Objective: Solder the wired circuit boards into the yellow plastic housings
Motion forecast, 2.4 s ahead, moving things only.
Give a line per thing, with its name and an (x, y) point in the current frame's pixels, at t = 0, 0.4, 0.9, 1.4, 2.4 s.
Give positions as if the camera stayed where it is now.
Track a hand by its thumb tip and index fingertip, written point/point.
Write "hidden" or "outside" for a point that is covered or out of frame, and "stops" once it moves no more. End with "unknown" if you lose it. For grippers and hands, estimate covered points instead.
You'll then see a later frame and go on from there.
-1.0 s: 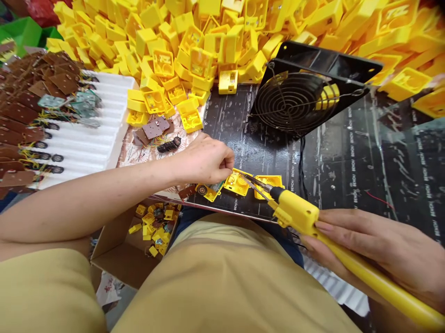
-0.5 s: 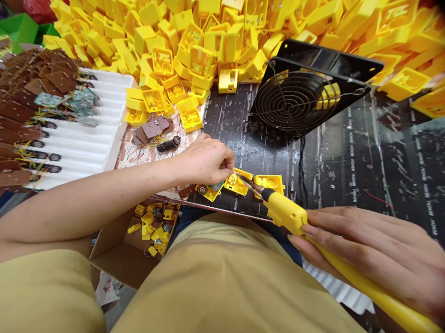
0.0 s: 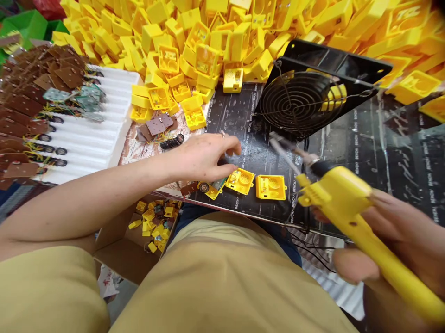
yellow soldering gun: (341, 199) (296, 168) (283, 163) (252, 150) (270, 166)
yellow plastic housing: (241, 180) (177, 218) hidden hidden hidden
yellow plastic housing: (270, 187) (266, 188) (250, 182) (239, 183) hidden
yellow plastic housing: (195, 118) (195, 118) (231, 166) (222, 174) (241, 182)
wired brown and green circuit boards: (204, 187) (155, 216) hidden hidden hidden
left hand: (231, 170)/(235, 161) (180, 214)/(189, 207) (230, 179)/(221, 171) unknown
right hand: (322, 236)/(355, 196) (273, 195)/(271, 187) (253, 192)/(253, 178) (227, 191)/(231, 171) (248, 199)/(245, 180)

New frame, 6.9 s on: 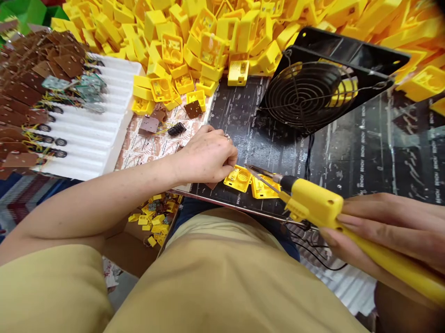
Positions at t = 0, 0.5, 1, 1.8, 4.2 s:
yellow soldering gun: (321, 201) (331, 195) (318, 172) (229, 148) (367, 190)
left hand: (228, 164)/(224, 170) (228, 164)/(224, 170) (187, 156)/(189, 158) (179, 150)/(179, 142) (225, 176)/(222, 180)

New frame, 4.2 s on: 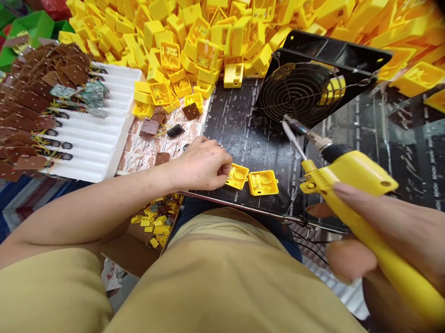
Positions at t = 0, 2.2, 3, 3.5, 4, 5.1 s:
yellow soldering gun: (351, 180) (349, 180) (312, 168) (287, 119) (293, 97) hidden
yellow plastic housing: (264, 182) (264, 182) (269, 184) (250, 180) stops
brown wired circuit board: (191, 111) (191, 111) (191, 111) (232, 133) (247, 140) hidden
left hand: (223, 174)/(220, 178) (220, 176)/(217, 180) (204, 125)/(201, 117) (219, 131)/(218, 130) (217, 139)/(223, 140) (233, 174)/(232, 179)
right hand: (316, 235)/(321, 185) (326, 228)/(337, 176) (265, 194)/(266, 181) (238, 169)/(243, 149) (240, 146)/(252, 130) unknown

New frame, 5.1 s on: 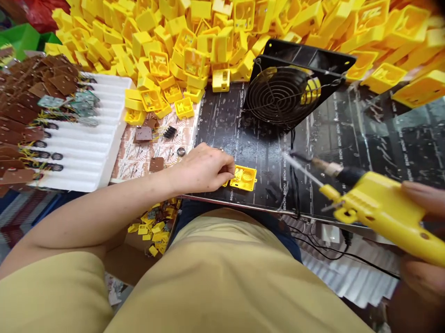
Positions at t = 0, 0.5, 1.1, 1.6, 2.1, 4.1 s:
yellow soldering gun: hidden (302, 211) (322, 204) (324, 197) (323, 199) hidden
yellow plastic housing: (243, 178) (243, 178) (243, 178) (243, 178) (243, 178) (248, 168)
yellow plastic housing: (225, 180) hidden hidden hidden (221, 168) (220, 166)
left hand: (226, 174)/(226, 179) (227, 175)/(226, 180) (228, 176)/(225, 181) (234, 168)/(231, 170) (235, 169)/(232, 171) (232, 180)/(245, 166)

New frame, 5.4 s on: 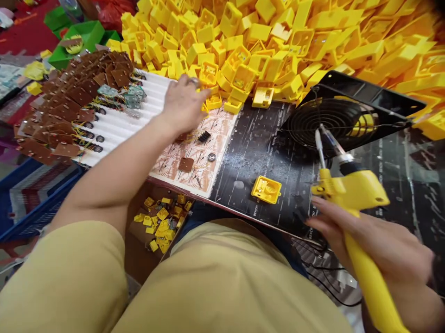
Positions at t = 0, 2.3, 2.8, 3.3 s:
yellow soldering gun: hidden hidden (294, 220) (323, 222)
yellow plastic housing: (202, 100) (244, 190) stops
left hand: (214, 118)/(220, 106) (233, 179)/(230, 182) stops

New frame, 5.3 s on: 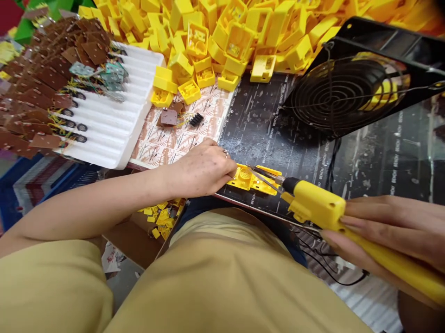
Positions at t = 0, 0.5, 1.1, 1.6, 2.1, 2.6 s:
yellow soldering gun: hidden hidden (309, 157) (305, 164) (344, 133) (444, 67)
yellow plastic housing: (266, 180) (266, 180) (266, 180) (264, 180) (255, 177) (255, 177)
wired green and brown circuit boards: hidden hidden (160, 65) (176, 90) (229, 116) (244, 124)
left hand: (227, 173)/(223, 179) (209, 153)/(211, 158) outside/(161, 24) (191, 41)/(189, 51) (228, 70)/(229, 75) (216, 73)/(210, 78)

